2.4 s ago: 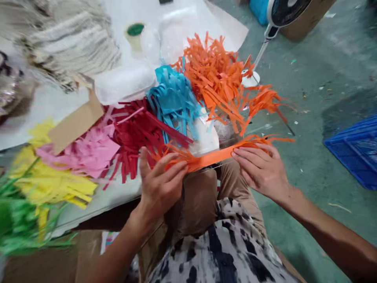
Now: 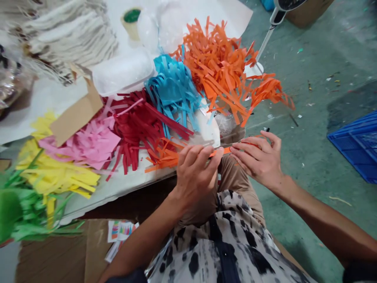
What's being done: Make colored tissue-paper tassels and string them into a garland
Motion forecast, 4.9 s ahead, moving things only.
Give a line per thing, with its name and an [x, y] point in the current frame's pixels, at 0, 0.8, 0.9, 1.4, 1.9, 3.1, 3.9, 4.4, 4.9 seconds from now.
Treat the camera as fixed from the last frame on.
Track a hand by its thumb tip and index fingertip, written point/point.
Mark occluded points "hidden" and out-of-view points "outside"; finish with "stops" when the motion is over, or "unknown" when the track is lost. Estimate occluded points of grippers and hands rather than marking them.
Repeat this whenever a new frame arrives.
orange tissue-paper tassel: [225, 150] [223, 151] [224, 151] [221, 150] [212, 150] [212, 158] [190, 198] [172, 193] [128, 199]
left hand: [211, 161]/[221, 152] [217, 156]/[216, 157] [216, 154]/[215, 156] [208, 151]/[206, 153] [196, 151]/[193, 154] [204, 166]/[211, 157] [200, 175]/[203, 173] [176, 172]/[177, 174] [131, 173]/[135, 176]
right hand: [237, 156]/[229, 155] [236, 150]/[235, 151] [236, 149]/[237, 151] [234, 147]/[237, 149] [238, 151]/[229, 149] [223, 159]/[215, 160] [206, 159]/[203, 162] [173, 164]/[177, 166] [125, 77]/[134, 82]

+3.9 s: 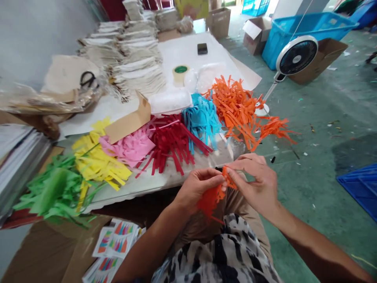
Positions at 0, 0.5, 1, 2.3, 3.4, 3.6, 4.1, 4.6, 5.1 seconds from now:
orange tissue-paper tassel: [214, 195] [201, 189] [163, 188] [187, 169] [210, 175] [221, 183] [234, 193] [290, 121] [266, 120]
left hand: [225, 177]/[224, 179] [208, 172]/[205, 177] [175, 169]/[173, 173] [190, 172]/[192, 175] [217, 177]/[217, 184] [226, 184]/[225, 197] [242, 190]/[239, 196] [236, 192]/[234, 200] [223, 190]/[224, 199]
right hand: [229, 168]/[226, 169] [207, 166]/[207, 169] [177, 107]/[178, 109] [192, 163]/[188, 165] [214, 174]/[213, 177] [235, 168]/[236, 175] [239, 183]/[234, 193] [349, 119]/[339, 108] [251, 147]/[240, 138]

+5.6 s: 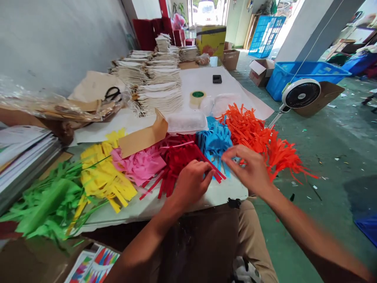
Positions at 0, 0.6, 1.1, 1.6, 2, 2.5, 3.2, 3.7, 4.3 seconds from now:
blue tissue-paper tassel: hidden [213, 139] [215, 138] [225, 134] [277, 142] [292, 264] [258, 263] [230, 196] [235, 200]
left hand: [214, 173]/[213, 178] [204, 152]/[205, 152] [211, 143]/[210, 145] [206, 143]/[207, 147] [206, 134]/[215, 133] outside/[291, 248] outside/[207, 279] [221, 207]/[219, 174] [229, 216]/[239, 203]
right hand: [226, 160]/[223, 164] [219, 146]/[219, 146] [220, 141]/[219, 142] [235, 118]/[237, 119] [322, 122]/[330, 126] outside/[304, 191] [266, 219]/[265, 223] [246, 184]/[251, 190] [254, 217]/[240, 200]

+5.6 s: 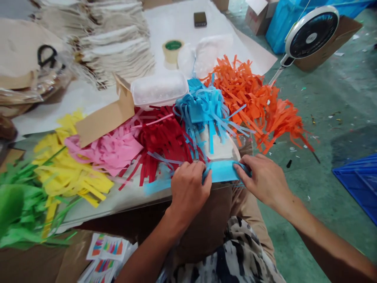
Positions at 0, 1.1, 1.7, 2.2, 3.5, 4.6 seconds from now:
blue tissue-paper tassel: [220, 171] [229, 167] [225, 175] [228, 172] [224, 172] [227, 181]
left hand: [207, 170]/[204, 175] [221, 186]/[234, 178] [214, 198]/[227, 190] [217, 184]/[217, 181] [212, 173]/[216, 163] [217, 191]/[222, 190]
right hand: [235, 166]/[243, 171] [247, 192]/[232, 178] [249, 184]/[237, 181] [245, 175]/[244, 175] [237, 171]/[236, 164] [245, 183]/[238, 182]

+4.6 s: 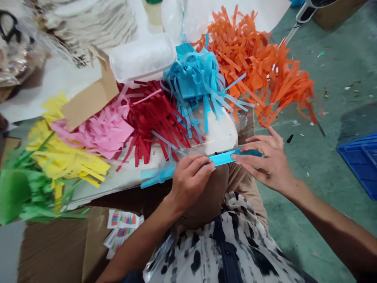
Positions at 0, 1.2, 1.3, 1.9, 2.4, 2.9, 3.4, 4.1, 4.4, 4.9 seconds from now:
blue tissue-paper tassel: [221, 159] [219, 157] [217, 159] [215, 159] [209, 161] [217, 162] [217, 161] [215, 164] [218, 171] [210, 208]
left hand: [211, 169]/[216, 167] [208, 157]/[205, 156] [210, 157]/[215, 154] [203, 165]/[210, 165] [197, 173]/[206, 171] [210, 165]/[209, 167] [206, 161]/[200, 163] [207, 173]/[216, 167] [214, 176]/[214, 174] [233, 183]/[236, 189]
right hand: [240, 160]/[233, 159] [233, 158]/[227, 152] [234, 164]/[221, 162] [230, 171]/[222, 165] [230, 165]/[225, 161] [229, 162]/[228, 163] [229, 158]/[230, 159] [223, 167]/[217, 166] [229, 173]/[221, 176] [245, 175]/[240, 178]

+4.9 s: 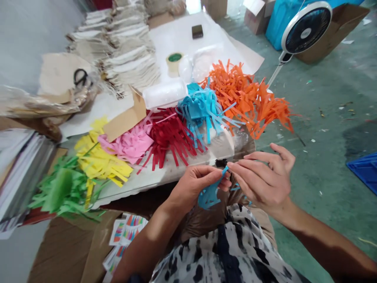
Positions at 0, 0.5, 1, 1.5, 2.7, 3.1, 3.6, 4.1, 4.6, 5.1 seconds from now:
blue tissue-paper tassel: [210, 191] [215, 181] [204, 181] [172, 186] [152, 199] [150, 201] [150, 199] [156, 186] [173, 178] [183, 185]
left hand: [225, 171]/[229, 179] [222, 166]/[215, 167] [210, 162]/[205, 166] [176, 167]/[175, 168] [153, 174]/[157, 174] [151, 177]/[155, 175] [151, 176]/[157, 176] [156, 167]/[158, 168] [184, 169]/[186, 169] [194, 178]/[197, 179]
right hand: [235, 169]/[230, 168] [219, 157]/[220, 160] [203, 158]/[206, 162] [168, 101]/[170, 104] [171, 105]/[173, 99] [172, 104]/[174, 98] [171, 105]/[172, 99] [163, 131]/[167, 135] [193, 165]/[187, 167] [202, 174]/[199, 176]

